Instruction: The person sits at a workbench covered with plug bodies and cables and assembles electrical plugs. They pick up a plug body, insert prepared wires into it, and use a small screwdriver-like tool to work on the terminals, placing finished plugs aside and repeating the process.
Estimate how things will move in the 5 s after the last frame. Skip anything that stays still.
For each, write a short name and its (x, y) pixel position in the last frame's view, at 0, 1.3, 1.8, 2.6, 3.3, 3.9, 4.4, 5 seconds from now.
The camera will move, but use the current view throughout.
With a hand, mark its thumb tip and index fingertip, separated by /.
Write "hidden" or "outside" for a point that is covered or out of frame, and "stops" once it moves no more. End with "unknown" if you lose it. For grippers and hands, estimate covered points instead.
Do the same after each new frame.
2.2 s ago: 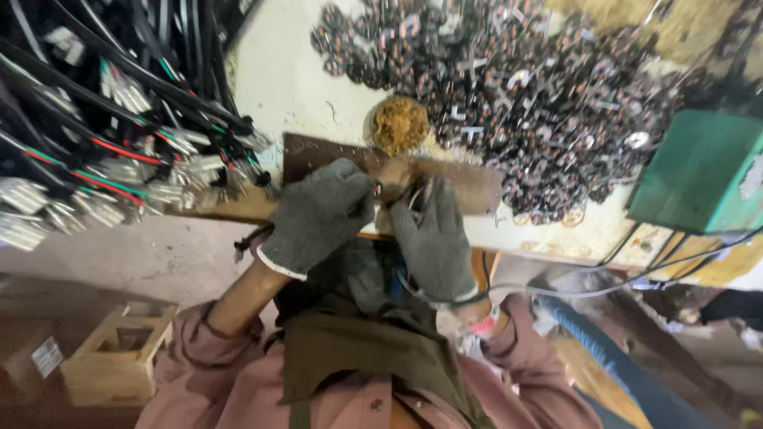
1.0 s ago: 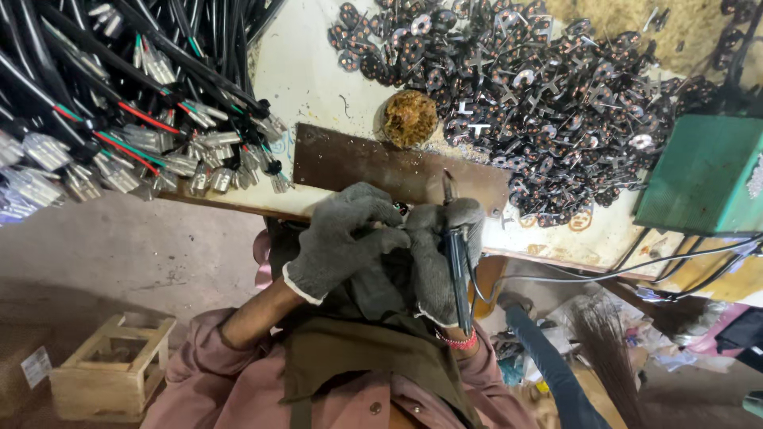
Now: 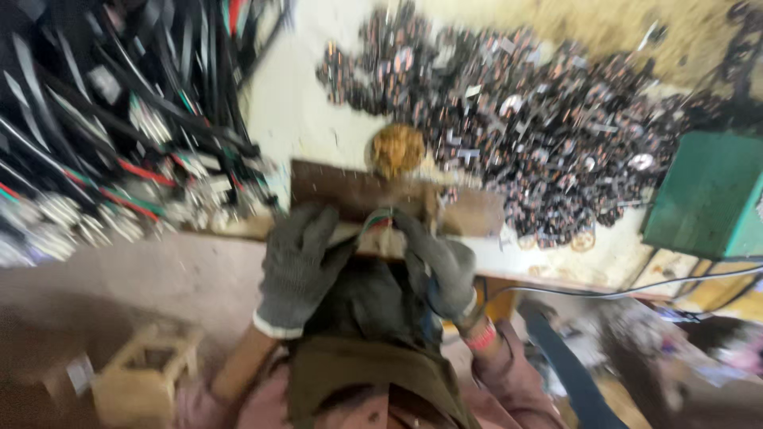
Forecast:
blue-handled soldering iron: (430, 280) (462, 252) (476, 288) (449, 275) (463, 277) (463, 274) (460, 279) (482, 264)
black cable with colored wires: hidden outside (166, 268) (373, 226) (402, 240) (401, 240) (394, 250) (366, 192)
left hand: (347, 245)/(339, 218) (5, 99)/outside (60, 197)/(0, 170) (367, 235)/(365, 227) (382, 255)/(390, 237) (384, 248)/(381, 236) (392, 261)/(392, 245) (375, 197)/(368, 191)
right hand: (415, 250)/(412, 229) (451, 217)/(453, 206) (475, 245)/(475, 234) (436, 234)/(448, 228) (411, 246)/(458, 232) (410, 251)/(451, 227) (413, 252)/(448, 230) (449, 225)/(479, 223)

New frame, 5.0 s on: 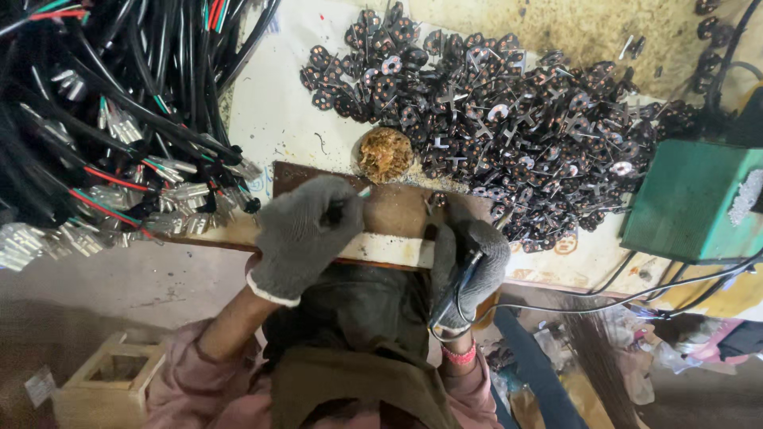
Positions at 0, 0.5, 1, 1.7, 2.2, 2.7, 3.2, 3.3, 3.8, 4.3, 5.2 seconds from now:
blue-handled soldering iron: (467, 269) (449, 264) (448, 291) (433, 290) (430, 291) (430, 289) (429, 293) (430, 291) (430, 291) (427, 294) (496, 303)
black cable with colored wires: (352, 198) (347, 210) (271, 254) (274, 252) (275, 250) (273, 247) (274, 248) (275, 247) (275, 247) (275, 249) (267, 247)
round black contact disc: (436, 200) (421, 212) (389, 210) (390, 211) (393, 212) (392, 210) (391, 210) (392, 211) (392, 211) (392, 219) (382, 218)
left hand: (360, 202)/(353, 197) (349, 213)/(342, 205) (380, 227)/(372, 222) (383, 233)/(379, 226) (385, 236)/(382, 224) (385, 237)/(381, 223) (385, 237)/(382, 225) (385, 240)/(382, 227) (385, 239)/(382, 227) (381, 243)/(375, 235) (373, 236)/(372, 229)
right hand: (435, 230)/(465, 229) (416, 230)/(441, 224) (418, 272)/(430, 252) (411, 277)/(421, 258) (406, 276)/(417, 259) (408, 273)/(420, 260) (406, 270)/(420, 259) (405, 269)/(418, 260) (403, 268)/(416, 256) (403, 277)/(412, 263) (451, 266)/(461, 257)

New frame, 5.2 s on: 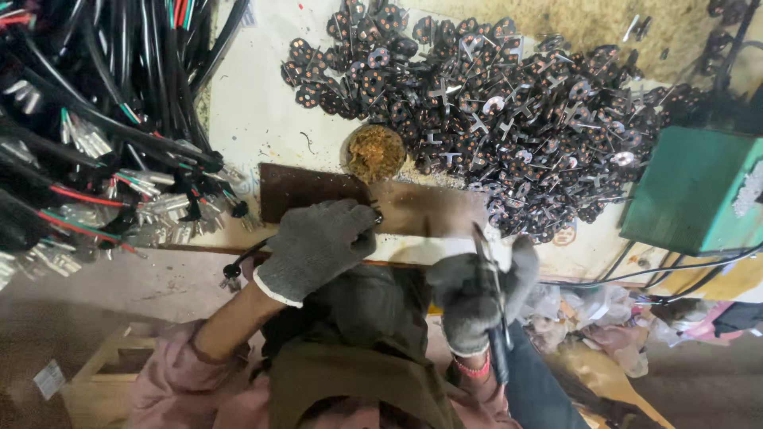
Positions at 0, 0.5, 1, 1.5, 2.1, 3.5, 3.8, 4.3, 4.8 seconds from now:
blue-handled soldering iron: (492, 298) (444, 279) (461, 289) (471, 304) (414, 267) (438, 267) (434, 262) (443, 263) (453, 270)
black cable with colored wires: (258, 248) (255, 252) (258, 248) (257, 249) (261, 250) (365, 231) (363, 230) (370, 230) (316, 190)
round black contact disc: (374, 216) (374, 221) (377, 219) (378, 218) (382, 216) (363, 208) (361, 201) (374, 204) (300, 155)
left hand: (367, 231)/(365, 224) (366, 234)/(361, 230) (366, 228)/(358, 234) (369, 231)/(365, 229) (378, 245)/(364, 233) (365, 240)/(365, 234) (366, 236)/(362, 229) (375, 240)/(370, 236) (332, 198)/(326, 196)
right hand: (447, 260)/(457, 252) (429, 263)/(430, 256) (444, 263)/(445, 247) (451, 265)/(437, 275) (388, 223)/(398, 211) (392, 238)/(416, 229) (395, 239)/(422, 218) (399, 237)/(437, 210) (413, 239)/(439, 230)

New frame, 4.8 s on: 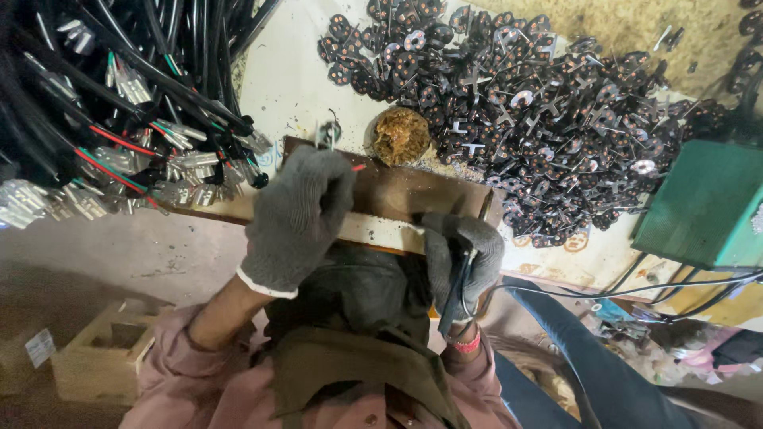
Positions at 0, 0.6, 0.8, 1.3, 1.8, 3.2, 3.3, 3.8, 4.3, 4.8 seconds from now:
blue-handled soldering iron: (464, 266) (450, 261) (427, 257) (433, 258) (435, 258) (429, 259) (428, 259) (430, 259) (428, 258) (454, 286)
black cable with colored wires: (340, 170) (360, 202) (385, 238) (384, 210) (340, 145) (385, 215) (385, 215) (392, 224) (276, 240) (276, 238)
round black contact disc: (328, 133) (355, 170) (395, 209) (396, 207) (344, 128) (394, 208) (394, 208) (401, 224) (398, 220) (396, 211)
left hand: (354, 179)/(349, 176) (364, 208)/(359, 199) (387, 237)/(387, 226) (380, 208)/(374, 195) (346, 153)/(341, 146) (379, 218)/(383, 204) (379, 220)/(380, 208) (391, 227)/(390, 217) (388, 226)/(383, 212) (387, 223)/(386, 210)
right hand: (426, 233)/(454, 225) (416, 227)/(440, 224) (401, 234)/(421, 212) (408, 222)/(429, 215) (411, 222)/(431, 213) (398, 223)/(411, 206) (399, 222)/(411, 206) (411, 231)/(416, 211) (412, 231)/(416, 207) (421, 251)/(431, 236)

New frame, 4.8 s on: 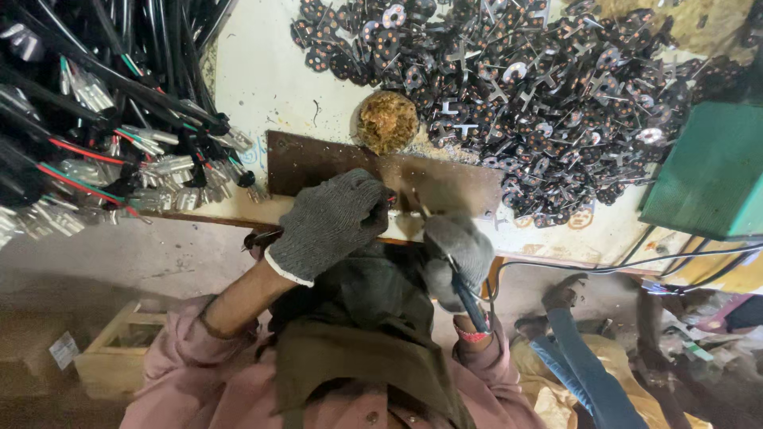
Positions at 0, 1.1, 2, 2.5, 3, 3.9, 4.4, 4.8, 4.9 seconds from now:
blue-handled soldering iron: (454, 272) (426, 273) (432, 271) (426, 272) (429, 267) (486, 268) (468, 183) (471, 257) (481, 264)
black cable with colored wires: (268, 235) (265, 236) (265, 237) (265, 235) (265, 236) (266, 235) (251, 231) stops
round black contact disc: (390, 198) (392, 203) (391, 203) (391, 200) (391, 198) (388, 197) (363, 187) stops
left hand: (382, 211)/(380, 198) (386, 214)/(384, 198) (386, 218)/(380, 206) (387, 218)/(383, 208) (386, 218)/(381, 208) (374, 210)/(375, 196) (357, 200)/(348, 200) stops
right hand: (418, 238)/(427, 222) (402, 249)/(411, 240) (406, 253)/(419, 242) (403, 251)/(412, 241) (402, 250)/(414, 238) (460, 245)/(471, 236) (445, 150)/(470, 138) (443, 209)/(462, 205) (447, 208)/(470, 205)

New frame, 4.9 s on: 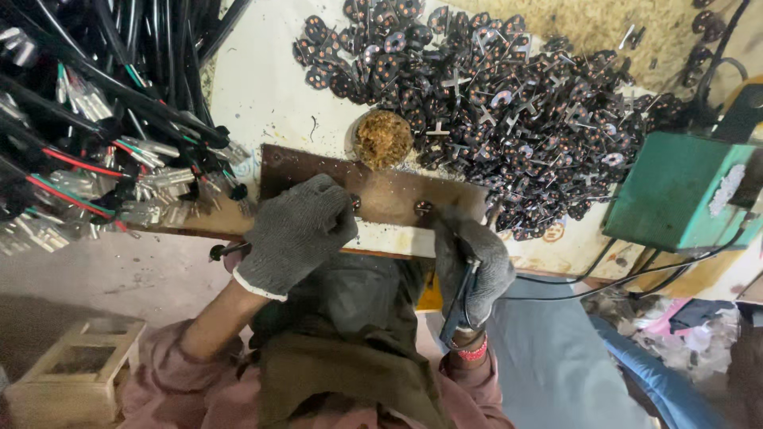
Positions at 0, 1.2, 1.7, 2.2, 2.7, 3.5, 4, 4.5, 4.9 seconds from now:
blue-handled soldering iron: (466, 276) (460, 303) (430, 265) (452, 255) (468, 229) (458, 268) (408, 283) (418, 279) (443, 304)
black cable with colored wires: (237, 247) (383, 218) (382, 221) (336, 244) (403, 261) hidden hidden hidden hidden
black cable with colored wires: hidden hidden hidden hidden hidden outside (273, 163) (261, 187) (381, 219)
round black contact disc: (354, 203) (390, 217) (389, 220) (379, 231) hidden hidden hidden hidden hidden
left hand: (348, 210)/(340, 212) (383, 228)/(379, 219) (384, 241)/(377, 226) (334, 252)/(342, 227) (457, 280)/(485, 232) outside (286, 202)/(314, 203) (297, 220)/(316, 207) (370, 247)/(384, 243)
right hand: (433, 223)/(455, 221) (438, 266)/(446, 249) (410, 245)/(411, 230) (434, 218)/(446, 210) (440, 216)/(444, 210) (450, 239)/(461, 218) (381, 262)/(398, 229) (369, 260)/(386, 246) (448, 289)/(475, 251)

